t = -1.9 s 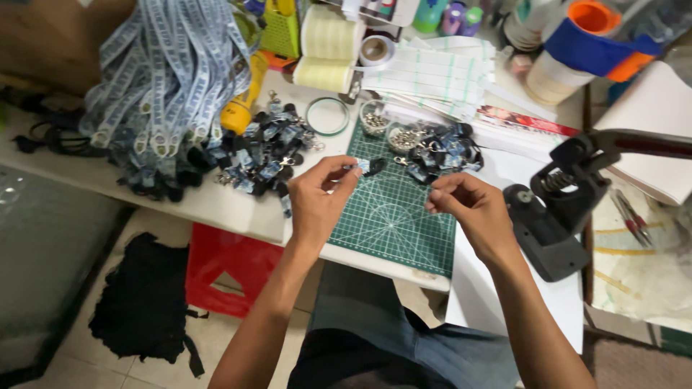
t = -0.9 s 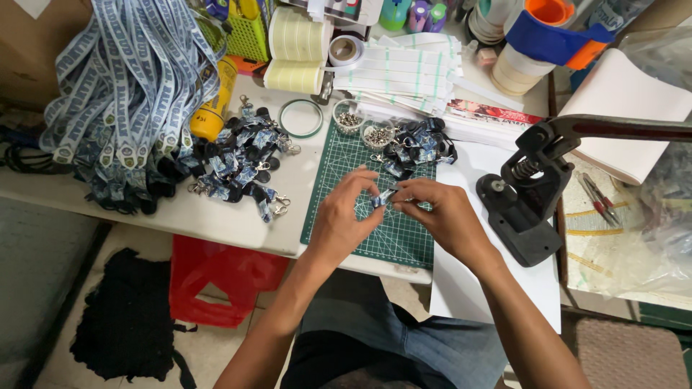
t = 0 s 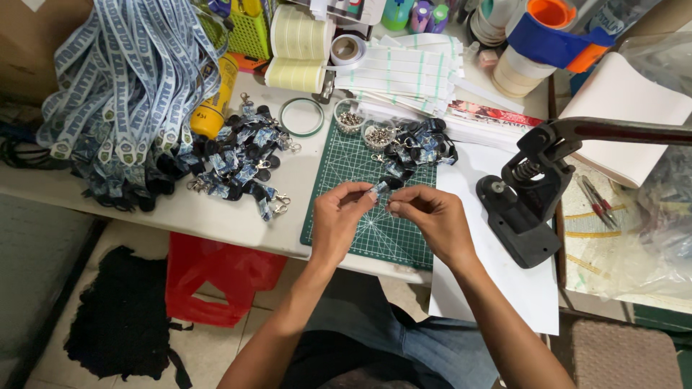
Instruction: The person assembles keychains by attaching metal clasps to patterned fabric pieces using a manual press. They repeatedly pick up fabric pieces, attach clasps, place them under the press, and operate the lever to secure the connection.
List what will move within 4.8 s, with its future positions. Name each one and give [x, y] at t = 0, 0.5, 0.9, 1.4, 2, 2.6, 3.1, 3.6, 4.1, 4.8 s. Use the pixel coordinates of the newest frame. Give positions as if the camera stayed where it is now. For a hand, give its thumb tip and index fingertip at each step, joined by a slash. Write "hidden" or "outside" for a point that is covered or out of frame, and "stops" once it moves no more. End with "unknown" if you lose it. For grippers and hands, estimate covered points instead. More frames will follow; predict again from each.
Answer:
blue patterned keychain piece with clasp: [379, 189] [388, 195] [393, 202] [355, 178] [371, 183] [384, 191] [397, 185] [406, 188] [405, 191] [438, 178]
left hand: [373, 196]/[373, 189] [381, 204]/[381, 195] [382, 209]/[384, 200] [352, 185]/[352, 180] [365, 186]/[364, 179] [375, 190]/[375, 181] [397, 194]/[389, 183] [405, 196]/[398, 185] [405, 202]/[397, 194] [433, 175]/[438, 161]
right hand: [395, 207]/[392, 200] [391, 203]/[395, 196] [391, 208]/[390, 200] [376, 158]/[372, 151] [360, 112]/[365, 114] [397, 188]/[392, 188] [410, 196]/[406, 194] [415, 199]/[412, 195] [412, 201]/[413, 196] [618, 201]/[609, 189]

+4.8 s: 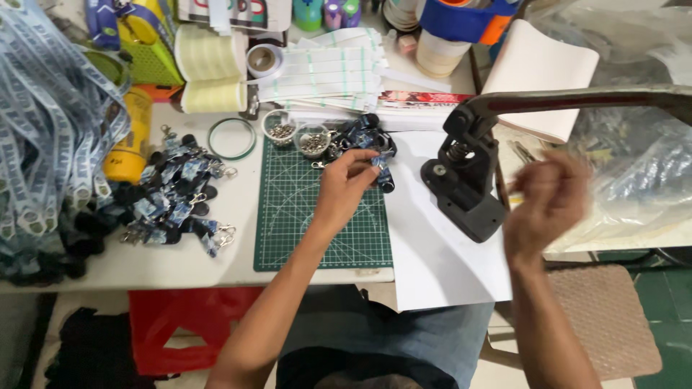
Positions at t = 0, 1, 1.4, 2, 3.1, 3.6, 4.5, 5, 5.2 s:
blue patterned keychain piece with clasp: [382, 170] [430, 160] [434, 158] [437, 167] [439, 181] [435, 167] [435, 167] [434, 169] [409, 154]
hand press lever: [589, 98] [589, 98] [589, 98] [589, 98] [547, 157] [540, 157] [558, 105] [565, 108] [566, 105]
left hand: [377, 168]/[379, 153] [434, 165]/[439, 145] [441, 163]/[444, 151] [444, 175]/[441, 165] [446, 187]/[443, 172] outside/[646, 202] [423, 160]/[426, 135] [427, 172]/[426, 161] [403, 160]/[405, 145]
right hand: [542, 162]/[533, 152] [459, 169]/[454, 150] [461, 160]/[458, 159] [457, 148]/[457, 150] [565, 186]/[570, 189] [511, 191]/[513, 184] [527, 123]/[547, 128] [532, 120]/[554, 119] [527, 120]/[552, 110]

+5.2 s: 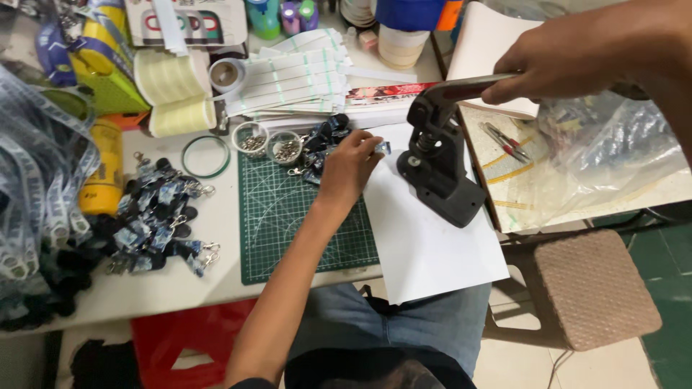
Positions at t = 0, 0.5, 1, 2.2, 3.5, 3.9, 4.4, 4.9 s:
blue patterned keychain piece with clasp: hidden hidden hidden [224, 214] [319, 208] [319, 203] [277, 189] [277, 193]
hand press lever: [519, 82] [495, 83] [463, 85] stops
left hand: [378, 155]/[378, 139] [330, 137]/[319, 123] [268, 230]/[262, 219] [216, 209]/[229, 209] [314, 219]/[312, 209] [314, 212]/[309, 203] [278, 201]/[271, 193] [277, 203]/[274, 191]
right hand: [488, 101]/[514, 87] [410, 123]/[414, 89] [316, 144]/[317, 139] [287, 133]/[287, 128] [323, 216]/[318, 207] [325, 208]/[325, 207] [289, 174]/[286, 161] [274, 131]/[277, 130]

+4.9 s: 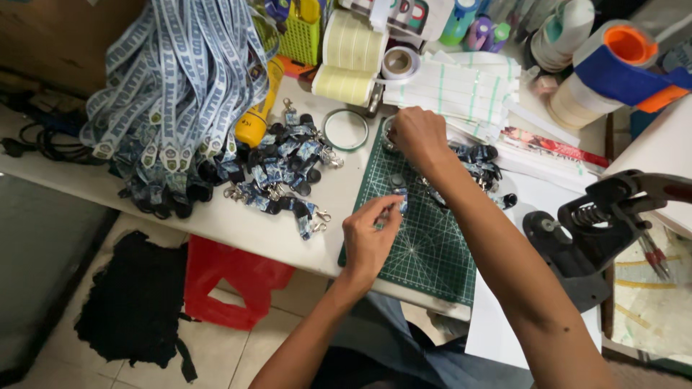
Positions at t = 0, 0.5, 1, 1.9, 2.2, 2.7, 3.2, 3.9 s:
blue patterned keychain piece with clasp: [399, 198] [391, 194] [444, 217] [464, 236] [485, 218] [538, 206] [537, 215] [535, 226]
left hand: [395, 206]/[397, 194] [387, 201]/[381, 194] [433, 227]/[426, 221] [458, 243]/[446, 243] [474, 228]/[474, 209] [527, 202]/[533, 198] [528, 219]/[536, 209] [537, 232]/[538, 220]
right hand: [400, 133]/[404, 132] [410, 151]/[414, 150] [456, 237]/[452, 230] [462, 245]/[460, 242] [541, 252]/[541, 243] [577, 196]/[568, 196] [561, 221]/[560, 216] [562, 215]/[560, 217]

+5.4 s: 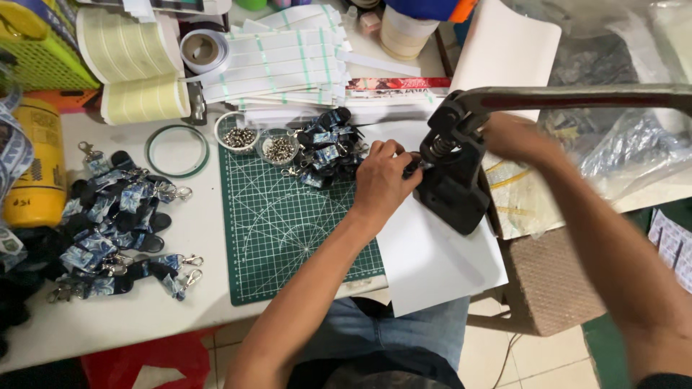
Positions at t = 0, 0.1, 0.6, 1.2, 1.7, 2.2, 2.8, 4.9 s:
blue patterned keychain piece with clasp: [417, 163] [417, 167] [416, 174] [416, 166] [416, 166] [416, 166] [392, 142] hidden
hand press lever: [589, 97] [589, 97] [538, 134] [559, 144] [534, 151] [558, 91] [534, 90] hidden
left hand: [418, 171]/[415, 160] [419, 172]/[415, 159] [418, 178]/[413, 166] [677, 194]/[686, 149] [657, 245]/[643, 216] [404, 137]/[405, 121] [395, 144]/[394, 126] [135, 231]/[142, 211]
right hand: [469, 128]/[469, 116] [523, 85]/[515, 77] [545, 154]/[567, 179] [514, 163]/[519, 154] [512, 183]/[519, 180] [503, 97]/[542, 94] [508, 88]/[522, 79] [447, 105]/[445, 89]

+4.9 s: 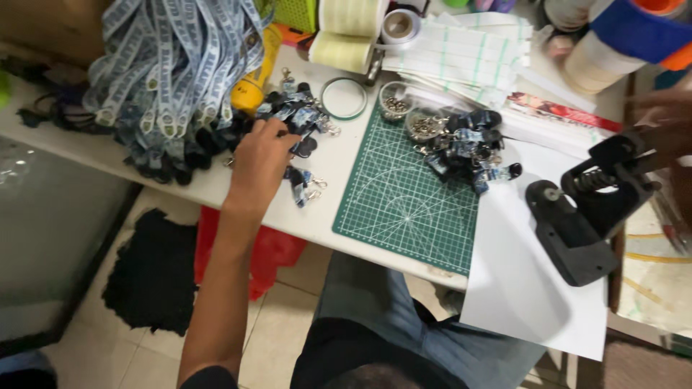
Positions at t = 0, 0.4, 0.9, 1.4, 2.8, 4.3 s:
blue patterned keychain piece with clasp: hidden [340, 133] [362, 154] [405, 171] [427, 193] [400, 167]
left hand: [287, 152]/[299, 139] [345, 132]/[347, 123] [357, 159]/[376, 155] [398, 187]/[401, 176] [423, 198]/[422, 190] [395, 172]/[391, 167]
right hand: [619, 150]/[624, 134] [425, 130]/[424, 127] [422, 118]/[427, 113] [431, 196]/[426, 192] [431, 199]/[436, 204] [404, 106]/[404, 101]

